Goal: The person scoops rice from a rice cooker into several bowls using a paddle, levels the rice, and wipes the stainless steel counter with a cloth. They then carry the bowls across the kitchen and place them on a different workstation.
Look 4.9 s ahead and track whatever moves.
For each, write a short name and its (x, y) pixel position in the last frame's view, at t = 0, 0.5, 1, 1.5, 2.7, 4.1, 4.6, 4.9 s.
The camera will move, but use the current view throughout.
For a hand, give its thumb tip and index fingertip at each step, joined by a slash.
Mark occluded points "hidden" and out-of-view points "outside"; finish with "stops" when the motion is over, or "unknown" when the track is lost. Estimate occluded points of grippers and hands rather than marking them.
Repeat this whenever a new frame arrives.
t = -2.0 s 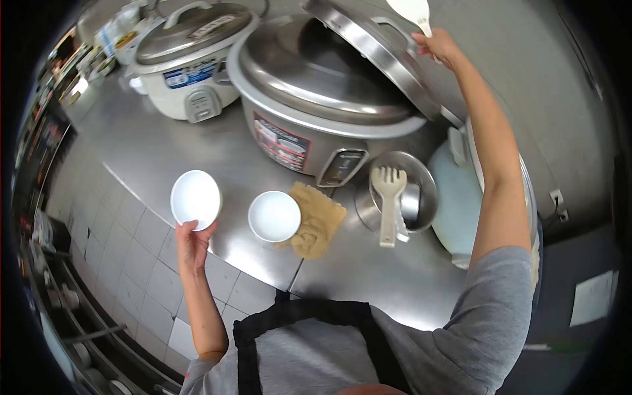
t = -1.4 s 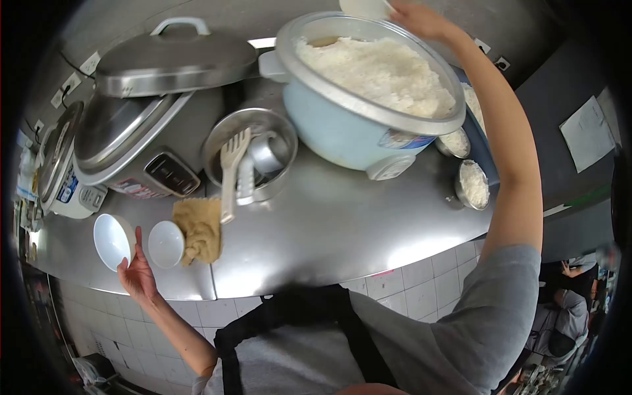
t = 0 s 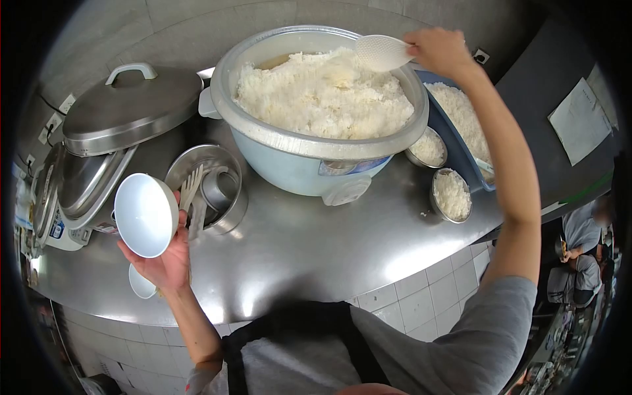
white rice bowl: (146, 214) (156, 204) (231, 151) (212, 125) (216, 116) (223, 81) (242, 67) (282, 67)
white plastic rice paddle: (386, 52) (383, 108) (361, 108) (362, 97) (333, 108) (358, 115) (343, 101) (327, 35)
left hand: (123, 243)/(142, 194) (128, 230)/(149, 184) (176, 158)/(222, 134) (146, 134)/(203, 107) (161, 117)/(213, 98) (183, 77)/(218, 67) (202, 53)/(240, 54) (257, 43)/(277, 52)
right hand: (413, 48)/(412, 44) (411, 94)/(409, 85) (383, 109)/(397, 113) (376, 88)/(390, 92) (351, 107)/(364, 111) (378, 110)/(386, 113) (365, 90)/(371, 101) (354, 53)/(347, 51)

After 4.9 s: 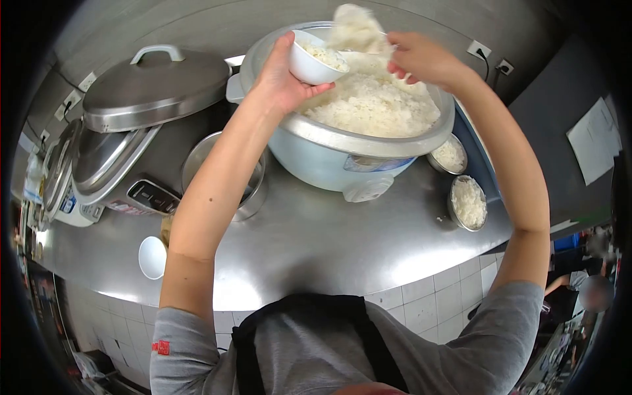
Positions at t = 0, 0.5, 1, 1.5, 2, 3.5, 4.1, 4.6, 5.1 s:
white rice bowl: (316, 59) (285, 46) (270, 45) (274, 44) (279, 45) (375, 66) (382, 80) (374, 73) (382, 50)
white plastic rice paddle: (362, 33) (384, 85) (349, 97) (341, 100) (351, 110) (429, 54) (413, 69) (410, 64) (429, 75)
left hand: (294, 33)/(311, 44) (256, 30)/(281, 34) (238, 39)/(264, 33) (241, 37)/(267, 33) (249, 34)/(272, 32) (354, 41)/(377, 55) (367, 49)/(385, 65) (353, 46)/(380, 59) (347, 42)/(369, 38)
right hand: (388, 53)/(381, 50) (409, 87)/(411, 85) (369, 98)/(374, 104) (361, 103)/(365, 109) (365, 102)/(371, 112) (452, 93)/(444, 75) (453, 89)/(434, 63) (458, 96)/(433, 69) (423, 116)/(415, 103)

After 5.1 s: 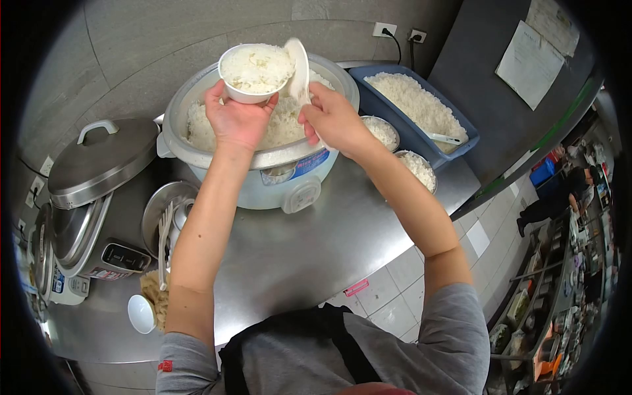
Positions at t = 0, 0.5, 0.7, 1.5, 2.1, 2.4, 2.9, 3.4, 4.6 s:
white rice bowl: (255, 72) (264, 83) (263, 91) (187, 112) (173, 120) (173, 120) (171, 118) (160, 117) (208, 74)
white plastic rice paddle: (299, 75) (315, 54) (283, 70) (277, 92) (273, 92) (269, 99) (263, 114) (245, 113) (284, 46)
left hand: (219, 80)/(244, 65) (226, 77)/(265, 71) (225, 78)/(264, 77) (149, 123)/(179, 97) (141, 131)/(166, 112) (144, 134)/(164, 113) (137, 126)/(165, 110) (126, 118)/(159, 103) (179, 81)/(202, 64)
right hand: (305, 113)/(297, 104) (339, 87)/(330, 68) (321, 93)/(307, 71) (303, 97)/(300, 94) (293, 85)/(296, 84) (282, 90)/(289, 91) (271, 106)/(278, 108) (264, 98)/(271, 103) (291, 85)/(284, 77)

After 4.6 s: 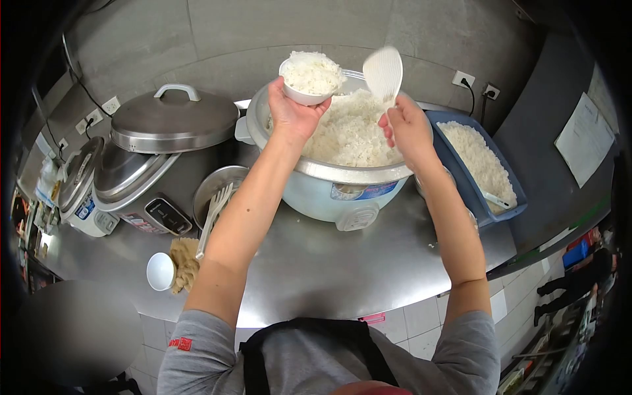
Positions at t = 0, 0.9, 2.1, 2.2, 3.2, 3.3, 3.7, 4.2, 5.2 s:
white rice bowl: (309, 80) (322, 107) (308, 98) (310, 96) (279, 119) (271, 123) (204, 152) (112, 276) (132, 268)
white rice bowl: (161, 271) (161, 271) (161, 271) (161, 271) (161, 271) (161, 271) (161, 271) (161, 271) (144, 270)
white plastic rice paddle: (384, 78) (334, 90) (320, 100) (343, 77) (300, 81) (280, 103) (229, 132) (149, 194) (373, 111)
left hand: (281, 77)/(303, 68) (295, 86)/(324, 94) (277, 85)/(304, 82) (275, 83)/(305, 81) (237, 118)/(266, 107) (232, 116)/(261, 106) (157, 167)/(189, 138) (101, 282)/(110, 265) (143, 283)/(143, 277)
right hand: (383, 115)/(377, 106) (387, 112)/(359, 93) (375, 131)/(345, 106) (388, 121)/(367, 89) (356, 113)/(318, 97) (346, 115)/(307, 103) (269, 169)/(242, 143) (177, 232)/(164, 206) (402, 114)/(393, 107)

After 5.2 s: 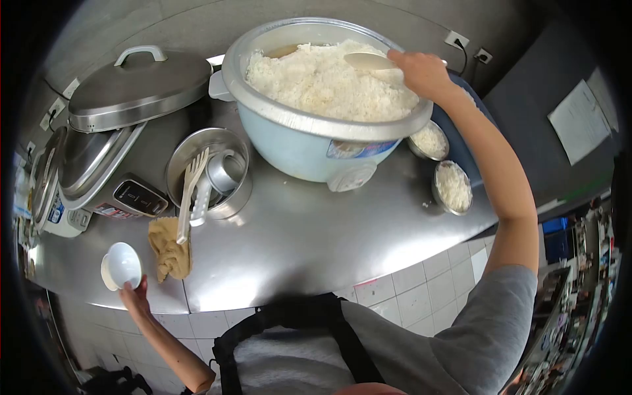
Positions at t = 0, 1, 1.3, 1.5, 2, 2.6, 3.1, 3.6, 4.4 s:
white rice bowl: (124, 266) (241, 40) (244, 40) (248, 38) (265, 40) (243, 33) (249, 32) (277, 46) (267, 40)
white plastic rice paddle: (373, 61) (337, 76) (312, 89) (308, 94) (337, 31) (323, 76) (308, 92) (340, 24) (315, 80)
left hand: (127, 280)/(125, 272) (243, 53)/(235, 39) (219, 45)/(233, 34) (202, 46)/(237, 28) (234, 24)/(255, 30) (204, 44)/(228, 30) (212, 39)/(227, 30) (248, 29)/(274, 34) (236, 35)/(263, 27)
right hand: (406, 67)/(395, 59) (346, 71)/(353, 76) (334, 92)/(344, 97) (333, 94)/(344, 101) (360, 31)/(358, 41) (336, 69)/(343, 73) (320, 87)/(333, 91) (360, 33)/(354, 38) (335, 74)/(336, 73)

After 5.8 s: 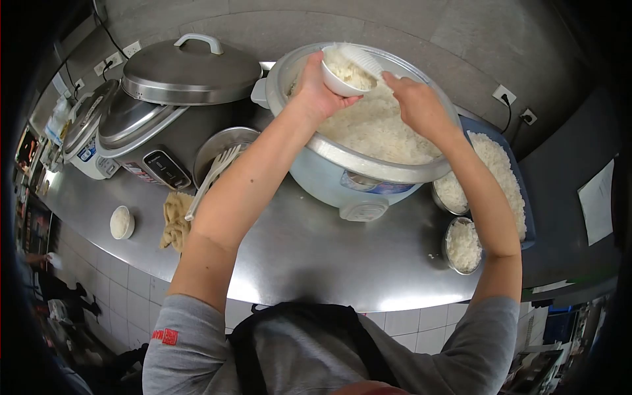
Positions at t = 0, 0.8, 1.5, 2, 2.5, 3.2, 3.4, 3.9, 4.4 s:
white rice bowl: (346, 72) (303, 63) (300, 59) (315, 57) (337, 69) (317, 82) (252, 71) (97, 178) (83, 215)
white plastic rice paddle: (364, 61) (363, 105) (339, 122) (368, 34) (385, 58) (326, 61) (271, 47) (228, 20) hidden
steel rice cooker lid with handle: (192, 72) (192, 72) (192, 72) (192, 72) (192, 72) (192, 72) (192, 72) (192, 72) (166, 56)
left hand: (321, 54)/(347, 60) (275, 52)/(302, 50) (268, 51)/(298, 44) (286, 45)/(313, 41) (310, 48)/(338, 54) (286, 59)/(319, 57) (208, 61)/(250, 52) (71, 181)/(95, 161) (64, 225)/(78, 208)
right hand: (397, 97)/(384, 73) (397, 96)/(386, 95) (353, 114)/(362, 121) (396, 64)/(389, 51) (410, 84)/(396, 73) (397, 72)/(354, 58) (331, 59)/(289, 43) (225, 42)/(238, 36) (212, 3)/outside

